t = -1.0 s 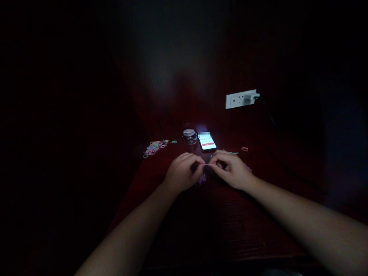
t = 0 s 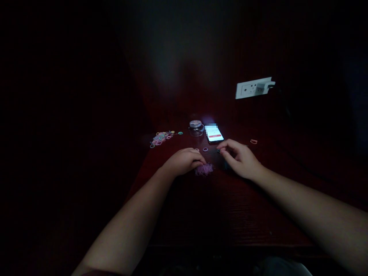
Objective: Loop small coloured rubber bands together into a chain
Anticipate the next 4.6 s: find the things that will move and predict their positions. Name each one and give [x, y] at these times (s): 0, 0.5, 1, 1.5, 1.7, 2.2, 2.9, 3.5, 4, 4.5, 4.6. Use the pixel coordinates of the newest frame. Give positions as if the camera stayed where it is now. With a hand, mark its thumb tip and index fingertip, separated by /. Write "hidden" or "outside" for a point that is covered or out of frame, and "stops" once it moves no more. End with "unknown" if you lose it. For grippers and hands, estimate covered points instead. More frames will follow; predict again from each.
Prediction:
left hand: [204, 164]/[208, 166] [174, 147]/[168, 144] [173, 145]/[164, 143] [174, 146]/[165, 144] [174, 146]/[165, 143] [172, 146]/[164, 143] [172, 144]/[171, 141] [208, 152]/[209, 150] [212, 154]/[212, 152] stops
right hand: [222, 152]/[219, 151] [222, 151]/[218, 150] [222, 151]/[218, 150] [222, 152]/[218, 150] [222, 152]/[218, 151] [222, 151]/[219, 150] [222, 153]/[218, 151] [218, 155]/[216, 152] [219, 155]/[217, 156] stops

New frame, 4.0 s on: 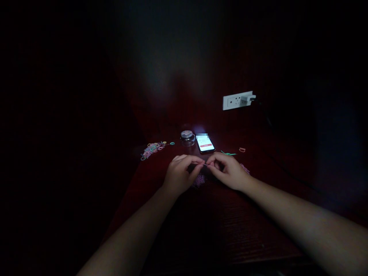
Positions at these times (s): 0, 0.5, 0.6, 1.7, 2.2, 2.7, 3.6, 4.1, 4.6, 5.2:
left hand: [202, 165]/[202, 163] [202, 167]/[202, 162] [202, 166]/[202, 162] [202, 169]/[203, 159] [202, 167]/[203, 166] [202, 167]/[202, 168] [203, 166]/[203, 168] [202, 167]/[202, 169] stops

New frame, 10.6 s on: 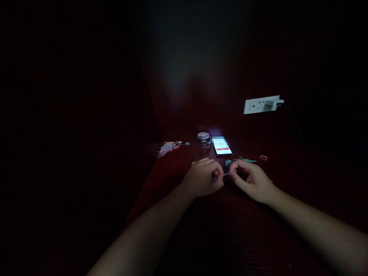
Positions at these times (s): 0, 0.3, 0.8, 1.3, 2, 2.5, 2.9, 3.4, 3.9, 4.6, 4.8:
small pink rubber band: [226, 174] [226, 173] [224, 173] [224, 173] [267, 172] [265, 174] [267, 177] hidden hidden hidden hidden
left hand: [221, 177]/[221, 176] [221, 176]/[221, 176] [220, 173]/[220, 175] [220, 172]/[220, 175] [218, 170]/[219, 168] [217, 171]/[217, 169] [216, 170]/[216, 168] [208, 164]/[209, 163] [175, 162]/[171, 158] [176, 157]/[168, 155] [175, 157]/[167, 155]
right hand: [230, 173]/[231, 176] [230, 172]/[231, 175] [228, 175]/[227, 176] [228, 176]/[228, 177] [268, 167]/[271, 171] [268, 174]/[269, 178] [268, 177]/[268, 179] [266, 168]/[269, 173] [269, 164]/[268, 167] [269, 158]/[267, 161] [269, 159]/[267, 161]

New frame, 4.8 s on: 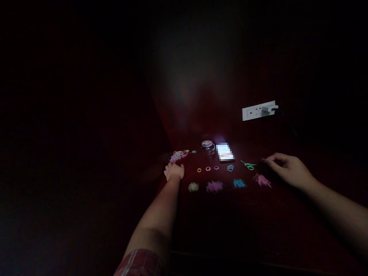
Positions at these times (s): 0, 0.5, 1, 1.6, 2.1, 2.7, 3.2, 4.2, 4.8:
small yellow-green rubber band: hidden hidden [174, 163] [208, 164] [218, 174] [218, 174] [218, 176] stops
left hand: [183, 164]/[176, 163] [174, 165]/[173, 162] [173, 163]/[174, 162] [204, 165]/[205, 165] [216, 175]/[216, 172] [216, 176]/[216, 174] [216, 178]/[216, 176] [213, 179]/[214, 179] [215, 180]/[215, 181]
right hand: [265, 161]/[265, 164] [264, 160]/[265, 164] [265, 160]/[266, 164] [228, 175]/[227, 167] [223, 176]/[220, 175] [222, 176]/[221, 176] [222, 176]/[221, 178] stops

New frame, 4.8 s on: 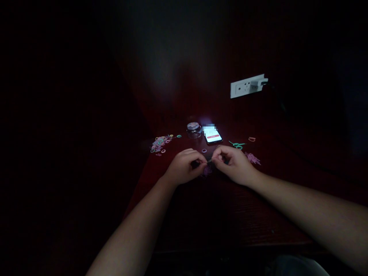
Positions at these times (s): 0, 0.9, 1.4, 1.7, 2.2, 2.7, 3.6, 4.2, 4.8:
small yellow-green rubber band: [209, 161] [208, 163] [209, 162] [208, 162] [208, 163] [182, 164] hidden hidden hidden
small pink rubber band: [159, 155] [159, 155] [159, 155] [159, 155] [159, 155] hidden hidden hidden [171, 146]
left hand: [206, 165]/[206, 166] [207, 164]/[207, 165] [207, 166]/[207, 165] [206, 165]/[207, 164] [205, 165]/[206, 166] [179, 168]/[179, 168] unknown
right hand: [213, 160]/[215, 163] [211, 165]/[211, 166] [211, 163]/[213, 166] [210, 163]/[212, 166] [210, 164]/[213, 167] [208, 172]/[202, 172] [211, 167]/[207, 169] [211, 168]/[208, 170] [212, 165]/[210, 168]

